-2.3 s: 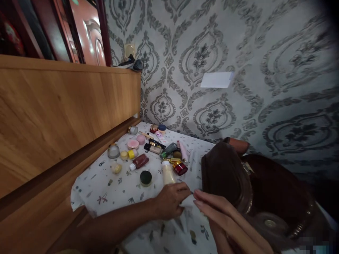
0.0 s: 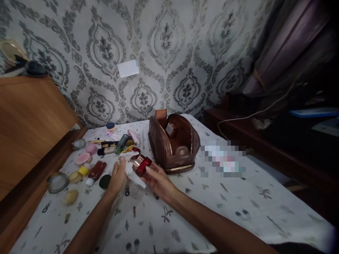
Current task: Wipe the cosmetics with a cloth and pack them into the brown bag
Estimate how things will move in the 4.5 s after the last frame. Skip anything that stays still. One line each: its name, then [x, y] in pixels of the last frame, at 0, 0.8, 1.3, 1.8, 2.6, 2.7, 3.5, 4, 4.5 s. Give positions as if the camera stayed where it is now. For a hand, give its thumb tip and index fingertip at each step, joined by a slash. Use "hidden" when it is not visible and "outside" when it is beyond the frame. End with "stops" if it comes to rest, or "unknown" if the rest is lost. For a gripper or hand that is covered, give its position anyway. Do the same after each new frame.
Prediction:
white wiping cloth: [132, 174] [135, 179] [121, 169] [137, 173] [132, 186] [131, 186] [135, 175] [138, 173] [125, 161]
red cosmetic jar with rose-gold lid: [141, 165] [139, 171] [136, 175] [150, 178] [152, 174] [151, 173] [136, 172] [138, 166] [132, 172]
left hand: [125, 155]/[132, 158] [137, 163]/[143, 162] [117, 151]/[123, 159] [132, 170]/[142, 165] [138, 164]/[140, 164] [136, 162]/[139, 164] [137, 167]/[141, 163] [138, 171]/[142, 169] [120, 155]/[124, 148]
right hand: [145, 167]/[144, 161] [138, 182]/[140, 164] [138, 180]/[139, 166] [145, 171]/[143, 169] [138, 180]/[140, 165] [137, 182]/[140, 165] [143, 171]/[145, 160] [150, 160]/[143, 165] [145, 165]/[137, 168]

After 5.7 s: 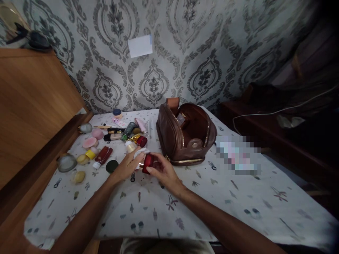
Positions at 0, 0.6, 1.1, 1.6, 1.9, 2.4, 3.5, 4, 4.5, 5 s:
white wiping cloth: [139, 155] [138, 167] [142, 151] [153, 155] [144, 149] [141, 151] [151, 154] [154, 162] [148, 156] [147, 155]
red cosmetic jar with rose-gold lid: [146, 163] [146, 162] [152, 159] [153, 166] [153, 155] [151, 155] [155, 162] [153, 157] [156, 158] [156, 159]
left hand: [144, 152]/[145, 151] [140, 144]/[142, 158] [144, 152]/[144, 145] [147, 165]/[156, 158] [146, 156]/[148, 144] [143, 151]/[146, 145] [153, 166]/[157, 152] [153, 169]/[159, 164] [153, 164]/[151, 157] [153, 164]/[149, 156]
right hand: [146, 167]/[148, 155] [147, 173]/[148, 154] [147, 168]/[152, 152] [154, 158]/[151, 156] [157, 151]/[151, 153] [159, 150]/[150, 152] [155, 154]/[150, 154] [155, 153]/[152, 156] [158, 152]/[152, 154] [157, 153]/[155, 153]

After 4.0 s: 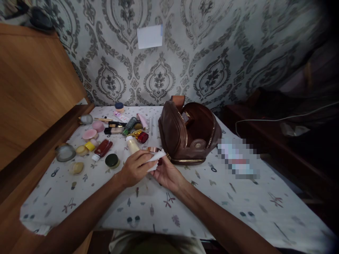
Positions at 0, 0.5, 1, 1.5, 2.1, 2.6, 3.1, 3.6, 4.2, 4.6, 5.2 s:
white wiping cloth: [156, 159] [149, 152] [149, 151] [146, 152] [148, 152] [144, 150] [148, 153] [148, 155] stops
red cosmetic jar with rose-gold lid: [154, 153] [157, 155] [157, 156] [156, 158] [159, 158] [155, 155] [157, 157] [158, 155] [155, 155] [154, 154] [156, 152]
left hand: [155, 166]/[161, 161] [154, 161]/[153, 154] [155, 161]/[151, 153] [152, 159]/[149, 156] [155, 161]/[153, 153] [150, 155]/[147, 152] [145, 149]/[151, 149] [150, 152]/[154, 147] [147, 150]/[149, 151] [146, 149]/[146, 153] [150, 152]/[153, 146]
right hand: [157, 149]/[153, 152] [160, 149]/[153, 150] [159, 150]/[157, 150] [162, 147]/[154, 150] [161, 152]/[158, 151] [161, 148]/[155, 147] [162, 146]/[157, 146] [163, 146]/[156, 146] [159, 147]/[154, 146] [159, 148]/[153, 149] [161, 146]/[155, 144]

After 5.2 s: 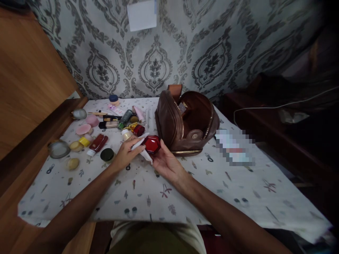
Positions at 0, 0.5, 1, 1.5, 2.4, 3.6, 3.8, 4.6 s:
left hand: [145, 145]/[149, 138] [145, 144]/[146, 141] [144, 145]/[145, 138] [141, 143]/[143, 141] [143, 155]/[145, 141] [142, 159]/[142, 143] [141, 159]/[142, 143] [141, 164]/[145, 147]
right hand: [157, 138]/[150, 137] [158, 138]/[150, 138] [158, 138]/[152, 136] [155, 140]/[152, 142] [157, 140]/[152, 140] [153, 144]/[151, 141] stops

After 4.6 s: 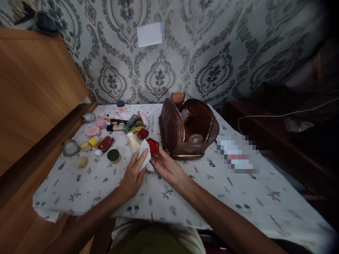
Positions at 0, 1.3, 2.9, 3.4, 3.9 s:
white wiping cloth: [145, 155] [145, 156] [136, 166] [134, 165] [137, 143]
red cosmetic jar with rose-gold lid: [153, 147] [152, 150] [146, 168] [147, 163] [188, 143]
left hand: [144, 165]/[148, 149] [137, 169]/[149, 152] [139, 155]/[140, 156] [146, 162]/[140, 160] [132, 138]/[138, 131]
right hand: [155, 145]/[154, 143] [155, 148]/[153, 147] [139, 179]/[139, 161] [141, 177]/[147, 149] [181, 150]/[187, 132]

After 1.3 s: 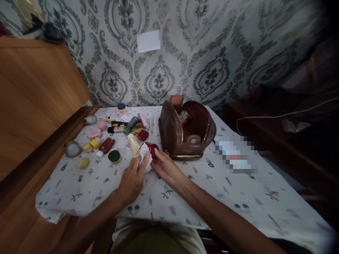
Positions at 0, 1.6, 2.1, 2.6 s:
white wiping cloth: [145, 156] [136, 166] [134, 165] [137, 144]
red cosmetic jar with rose-gold lid: [151, 150] [146, 168] [146, 162] [185, 143]
left hand: [138, 169]/[149, 152] [139, 155]/[141, 156] [146, 162]/[140, 160] [132, 139]/[138, 132]
right hand: [155, 149]/[152, 148] [139, 178]/[139, 161] [141, 176]/[147, 149] [178, 150]/[184, 132]

